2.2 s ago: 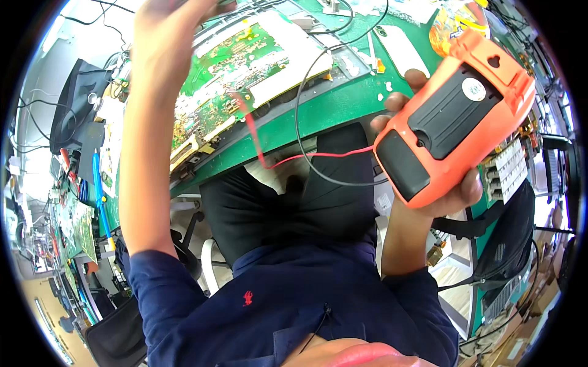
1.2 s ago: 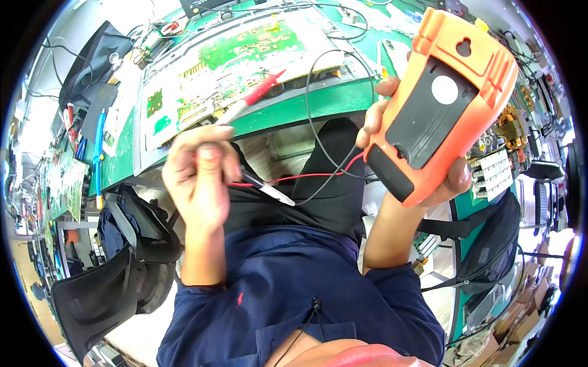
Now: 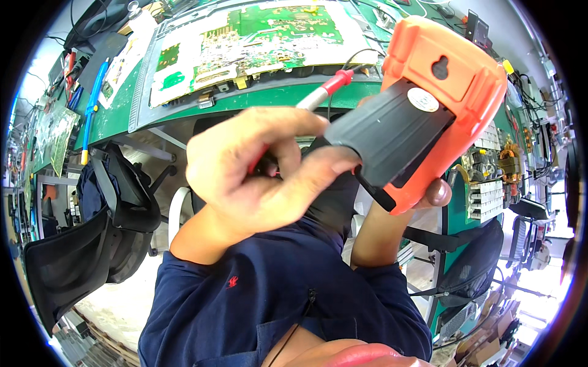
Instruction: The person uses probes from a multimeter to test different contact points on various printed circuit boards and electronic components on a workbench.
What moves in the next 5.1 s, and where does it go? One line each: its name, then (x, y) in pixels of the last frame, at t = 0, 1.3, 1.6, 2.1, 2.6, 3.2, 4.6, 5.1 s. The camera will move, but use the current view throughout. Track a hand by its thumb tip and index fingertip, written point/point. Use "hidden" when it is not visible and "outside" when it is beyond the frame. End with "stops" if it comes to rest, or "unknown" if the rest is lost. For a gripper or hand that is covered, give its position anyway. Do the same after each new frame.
orange digital multimeter: (424, 115) (450, 56) (424, 42) (421, 49) (423, 57) (438, 32) (421, 39) (423, 39)
red test probe: (325, 90) (228, 140) (232, 141) (223, 135) stops
left hand: (340, 159)/(307, 120) (219, 154)/(223, 155) (226, 155)/(227, 154) (219, 149)/(222, 149) (221, 150)/(224, 150) (217, 150)/(221, 151) stops
right hand: (445, 188)/(390, 90) (446, 38)/(457, 47) (410, 28)/(440, 33) (404, 49)/(434, 42) (407, 59)/(434, 47) (420, 17)/(446, 22) (416, 36)/(423, 34) (417, 37)/(428, 37)

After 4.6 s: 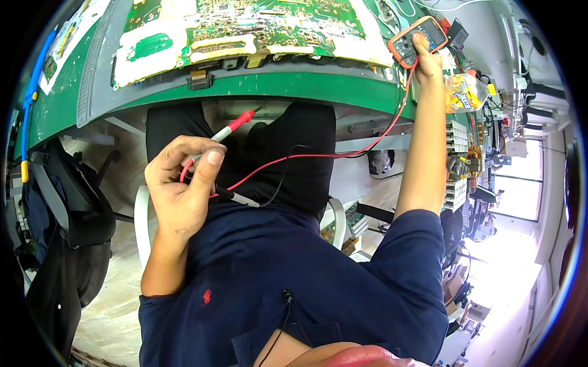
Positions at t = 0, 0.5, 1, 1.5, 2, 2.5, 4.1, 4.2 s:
red test probe: (228, 129) (227, 127) (227, 127) (227, 127) (227, 127) (228, 127) (243, 132) (243, 132)
black test probe: (226, 194) (225, 191) (226, 192) (226, 190) (225, 191) (225, 192) (239, 195) (239, 195)
left hand: (218, 151)/(218, 150) (217, 148)/(217, 148) (216, 148)/(216, 148) (215, 147)/(216, 146) (216, 149)/(216, 148) (215, 145)/(216, 150) (231, 156)/(230, 153) (230, 156)/(229, 152)
right hand: (412, 37)/(417, 36) (413, 39)/(420, 39) (415, 41)/(421, 38) (412, 40)/(416, 38) (415, 41)/(419, 40) (415, 41)/(419, 39) (415, 89)/(416, 84) (415, 88)/(416, 84)

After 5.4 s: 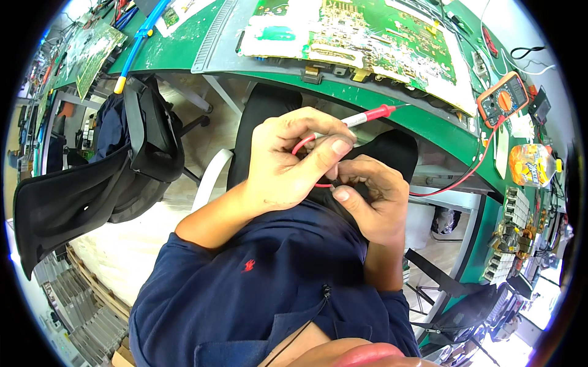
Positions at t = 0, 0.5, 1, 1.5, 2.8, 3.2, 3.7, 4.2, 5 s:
red test probe: (362, 117) (223, 58) (153, 60) (126, 62) (336, 66) (311, 68) (299, 57) (299, 59) (306, 73)
black test probe: hidden (452, 166) (488, 173) (517, 184) (327, 75) (302, 81) hidden hidden hidden
left hand: (343, 142)/(348, 135) (173, 152)/(236, 80) (170, 94)/(159, 53) (112, 99)/(150, 33) (317, 139)/(349, 108) (299, 145)/(318, 120) (309, 131)/(324, 102) (312, 131)/(326, 104) (313, 145)/(324, 122)
right hand: (337, 186)/(337, 168) (459, 170)/(459, 157) (472, 173)/(496, 154) (514, 184)/(523, 146) (346, 112)/(354, 50) (350, 131)/(337, 67) (452, 191)/(510, 154) (472, 215)/(521, 186) (497, 279)/(529, 265)

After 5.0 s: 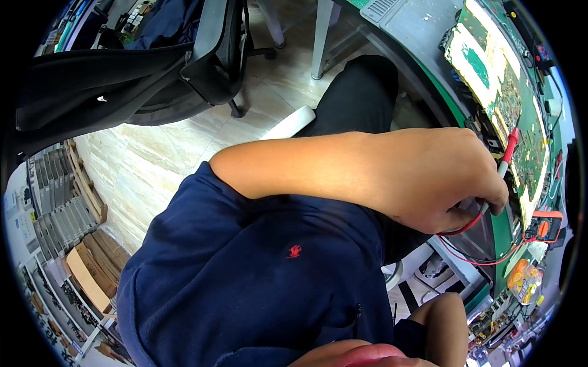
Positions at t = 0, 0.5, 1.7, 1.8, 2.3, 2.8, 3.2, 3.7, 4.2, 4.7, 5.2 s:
red test probe: (506, 161) (514, 129) (467, 25) (455, 4) (462, 1) outside outside outside outside outside outside
black test probe: hidden hidden hidden outside outside outside outside outside outside outside (443, 1)
large green circuit board with white coating: (510, 110) (510, 110) (510, 110) (510, 110) (528, 96) (529, 73) hidden hidden hidden hidden hidden
left hand: (470, 221)/(489, 210) (472, 198)/(494, 185) (455, 58)/(476, 57) (450, 41)/(470, 37) (453, 46)/(477, 45) (443, 31)/(472, 31) (430, 28)/(471, 27) (419, 36)/(463, 27) (418, 38)/(459, 32) (422, 44)/(462, 40) (432, 50)/(470, 48)

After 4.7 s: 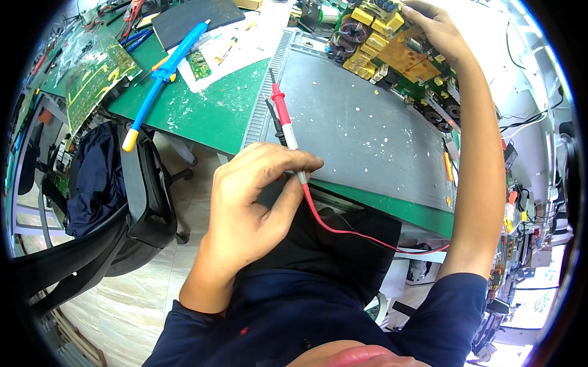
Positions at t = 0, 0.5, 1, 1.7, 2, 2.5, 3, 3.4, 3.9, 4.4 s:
large green circuit board with white coating: (406, 60) (411, 58) (409, 59) (410, 60) (410, 60) (414, 78) (416, 94) (403, 115) (387, 132) (382, 142)
left hand: (284, 181)/(311, 160) (291, 185)/(317, 166) (292, 183)/(318, 168) (289, 185)/(317, 165) (289, 185)/(317, 165) (288, 181)/(316, 164) (299, 180)/(318, 165) (297, 175)/(312, 161) (295, 170)/(308, 156) (301, 173)/(311, 157)
right hand: (402, 4)/(404, 7) (400, 9)/(399, 11) (400, 7)/(398, 12) (393, 13)/(402, 11) (390, 15)/(400, 13) (387, 36)/(406, 25) (375, 58)/(389, 44) (352, 101)/(366, 85) (336, 129)/(348, 113) (345, 157)/(356, 145)

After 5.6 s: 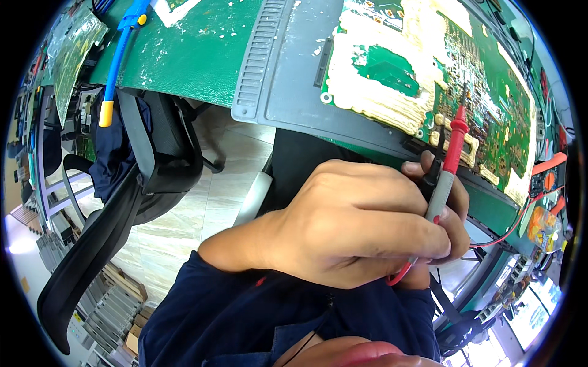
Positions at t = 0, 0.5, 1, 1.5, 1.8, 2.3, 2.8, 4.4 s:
red test probe: (448, 172) (457, 156) (491, 174) (549, 243) (532, 199) (479, 150) (470, 145) (470, 158)
black test probe: (430, 176) (425, 166) (426, 160) (259, 128) (227, 115) (252, 108) (256, 97) (242, 86)
left hand: (418, 243)/(440, 242) (422, 237)/(450, 220) (411, 234)/(439, 222) (307, 123)/(293, 73) (225, 202)/(154, 3) (231, 174)/(258, 43) (257, 132)/(274, 52) (212, 98)/(249, 50)
right hand: (408, 218)/(429, 177) (483, 202)/(418, 153) (440, 200)/(482, 183) unknown

